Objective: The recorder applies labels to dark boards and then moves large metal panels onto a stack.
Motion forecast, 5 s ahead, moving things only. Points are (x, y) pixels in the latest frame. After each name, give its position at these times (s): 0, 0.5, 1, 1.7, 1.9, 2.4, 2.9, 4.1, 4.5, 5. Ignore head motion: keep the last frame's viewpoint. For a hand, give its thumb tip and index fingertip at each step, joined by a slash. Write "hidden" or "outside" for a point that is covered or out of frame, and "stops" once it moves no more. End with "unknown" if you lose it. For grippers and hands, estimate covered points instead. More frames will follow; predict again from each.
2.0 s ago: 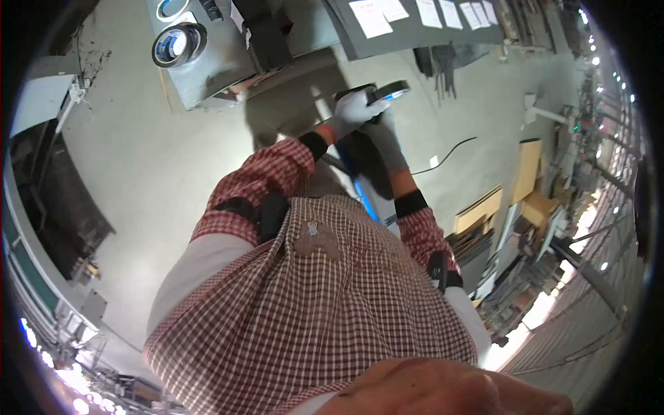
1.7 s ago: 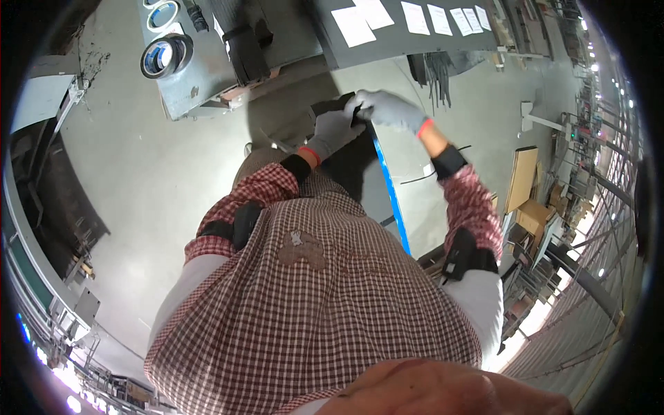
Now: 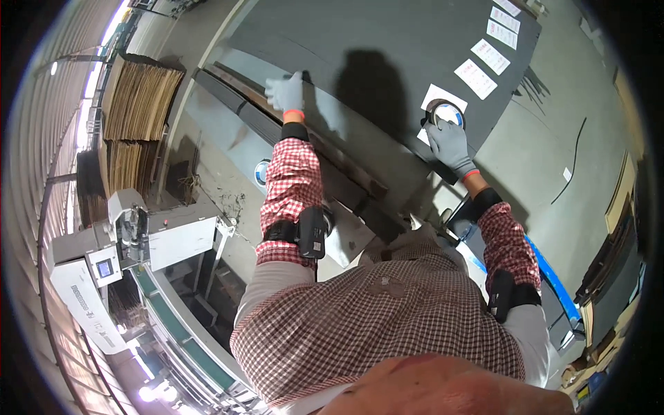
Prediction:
black tape roll: (445, 116) (453, 122) (478, 108) (533, 267) (478, 222) (508, 275) (410, 165) (513, 177) (483, 165) (467, 165)
long rusty metal bar: (301, 129) (325, 113) (371, 134) stops
bundle of long dark boards: (467, 228) (467, 228) (467, 228) (466, 240) (423, 221) (389, 183) (323, 134) (350, 168) stops
left hand: (300, 73)/(271, 83) (289, 91)/(285, 95) (397, 181)/(397, 171) (423, 214)/(418, 195) (428, 232)/(417, 210) (379, 193)/(345, 190) (382, 189)/(363, 181) (452, 198)/(445, 187) (435, 158)/(435, 153) (439, 161)/(438, 156)
right hand: (432, 135)/(428, 126) (429, 135)/(425, 127) (472, 121)/(470, 110) (526, 285)/(525, 256) (462, 240)/(472, 210) (475, 280)/(494, 249) (393, 187)/(395, 162) (503, 178)/(506, 170) (476, 141)/(474, 148) (464, 137)/(458, 142)

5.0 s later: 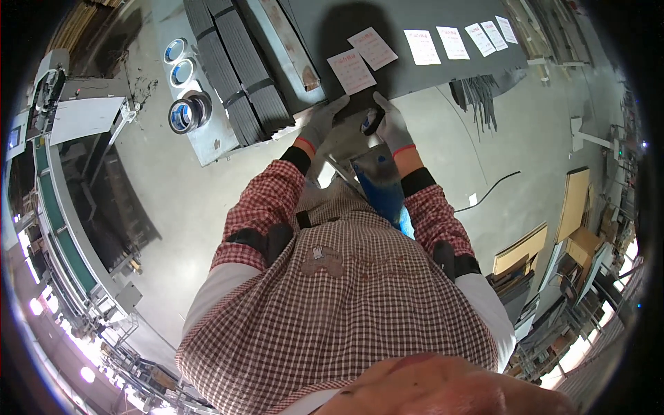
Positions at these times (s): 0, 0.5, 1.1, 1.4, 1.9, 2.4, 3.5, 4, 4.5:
black tape roll: (372, 120) (410, 109) (391, 49) (387, 69) (401, 153) (402, 123) (396, 133) (427, 128) (434, 132)
bundle of long dark boards: (332, 52) (348, 102) (322, 90) (306, 110) (306, 110) (363, 113) (367, 104) (364, 97) (372, 127)
white paper label: (352, 72) (376, 143) (377, 148) (378, 143) (378, 143) (378, 143) (387, 131) (391, 144) (411, 227)
left hand: (344, 100)/(348, 99) (379, 171)/(373, 172) (356, 179)/(354, 177) (330, 181)/(319, 158) (337, 182)/(341, 153) (352, 156)/(356, 150) (398, 151)/(393, 136) (371, 131)/(366, 129) (343, 120)/(341, 112)
right hand: (384, 94)/(375, 96) (406, 119)/(408, 104) (393, 42)/(399, 38) (394, 77)/(392, 64) (395, 164)/(381, 150) (396, 127)/(392, 122) (393, 139)/(395, 135) (424, 127)/(423, 127) (427, 134)/(427, 133)

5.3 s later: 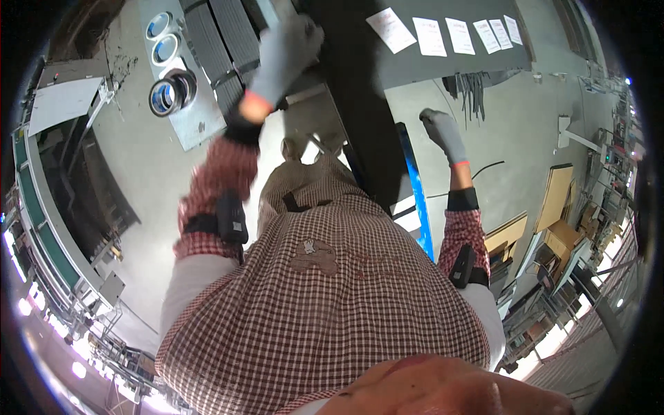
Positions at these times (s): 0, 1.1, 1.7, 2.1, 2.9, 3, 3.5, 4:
black tape roll: (426, 119) (402, 111) (415, 112) (409, 115) (398, 123) (405, 114) (421, 113) (404, 112)
bundle of long dark boards: (363, 114) (371, 128) (371, 135) (364, 127) (357, 122) (357, 122) (357, 122) (364, 140)
left hand: (318, 38)/(308, 34) (366, 132)/(332, 124) (335, 145)/(332, 133) (337, 136)/(339, 127) (392, 135)/(385, 113) (394, 137)/(390, 111) (383, 114)/(373, 108) (361, 125)/(336, 119)
right hand: (425, 118)/(424, 117) (410, 114)/(407, 111) (407, 117)/(404, 114) (375, 133)/(394, 104) (394, 125)/(399, 119) (399, 117)/(403, 112) (417, 116)/(418, 115) (405, 112)/(404, 113)

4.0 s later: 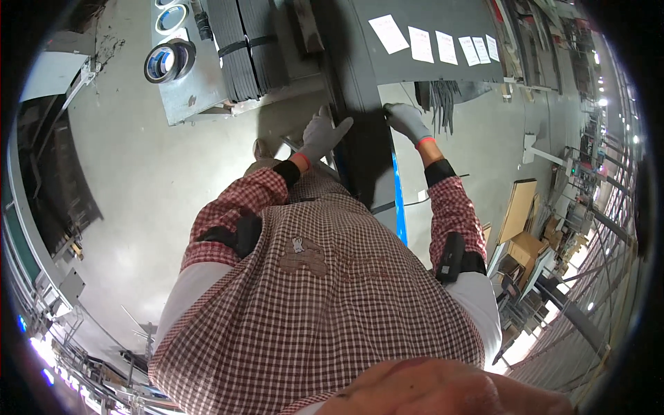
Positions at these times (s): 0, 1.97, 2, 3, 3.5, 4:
black tape roll: (389, 114) (379, 115) (379, 115) (382, 112) (387, 122) (356, 148)
bundle of long dark boards: (363, 124) (362, 138) (363, 138) (358, 133) (357, 134) (362, 125)
left hand: (351, 119)/(325, 113) (339, 109)/(335, 99) (340, 108)/(335, 100) (351, 127)/(333, 119) (350, 130)/(337, 134) (350, 163)/(341, 123)
right hand: (391, 114)/(389, 115) (379, 115)/(378, 115) (379, 115)/(378, 114) (384, 113)/(384, 112) (388, 126)/(385, 122) (364, 169)/(339, 162)

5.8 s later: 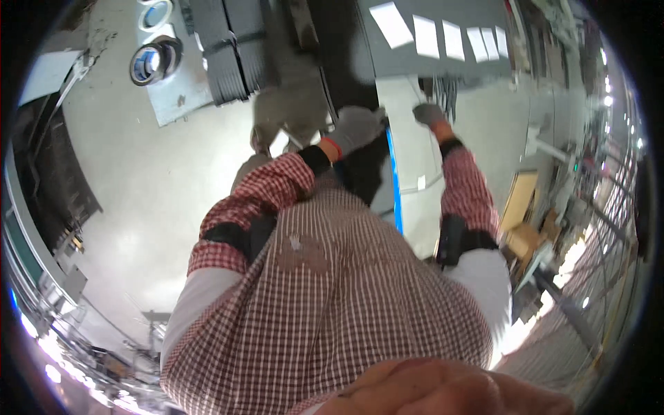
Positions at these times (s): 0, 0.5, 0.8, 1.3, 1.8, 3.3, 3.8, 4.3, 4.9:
black tape roll: (421, 113) (395, 154) (392, 150) (400, 136) (398, 106) (307, 124) (379, 117) (428, 126) (423, 181)
long rusty metal bar: (302, 24) (302, 24) (302, 24) (302, 24) (302, 24) (302, 24) (302, 24) (302, 24) outside
bundle of long dark boards: (358, 119) (364, 136) (361, 154) (369, 173) (376, 178) (374, 160) (378, 178) stops
left hand: (380, 127)/(380, 110) (358, 165)/(337, 136) (362, 182)/(346, 162) (361, 148)/(324, 125) (364, 138)/(337, 130) (311, 127)/(322, 120) (379, 129)/(378, 115) (389, 122)/(388, 107) (350, 17)/(339, 6)
right hand: (411, 113)/(411, 112) (396, 159)/(394, 159) (392, 155)/(390, 151) (395, 138)/(395, 139) (393, 116)/(388, 112) (341, 133)/(376, 106) (381, 121)/(378, 107) (421, 125)/(423, 128) (442, 181)/(436, 169)

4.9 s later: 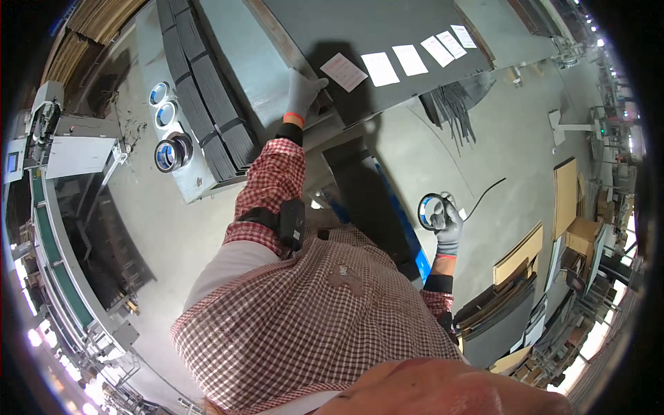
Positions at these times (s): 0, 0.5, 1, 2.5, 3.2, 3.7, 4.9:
black tape roll: (433, 212) (417, 214) (402, 228) (425, 183) (374, 132) (421, 167) hidden
long rusty metal bar: (285, 50) (303, 66) stops
bundle of long dark boards: (373, 213) (365, 212) (289, 152) (255, 92) stops
bundle of long dark boards: hidden hidden hidden (334, 65) (338, 68) (358, 102) (357, 112)
white paper label: (343, 72) (343, 72) (343, 72) (343, 72) (343, 72) (379, 124) (372, 127)
left hand: (319, 80)/(308, 73) (340, 162)/(336, 148) (327, 178)/(330, 160) (343, 142)/(347, 137) (346, 113)/(346, 110) (383, 167)/(381, 170) (358, 169)/(362, 165)
right hand: (451, 205)/(443, 194) (407, 222)/(406, 206) (367, 240)/(389, 212) (407, 180)/(415, 170) (376, 107)/(379, 113) (406, 154)/(404, 155) (377, 164)/(395, 134)

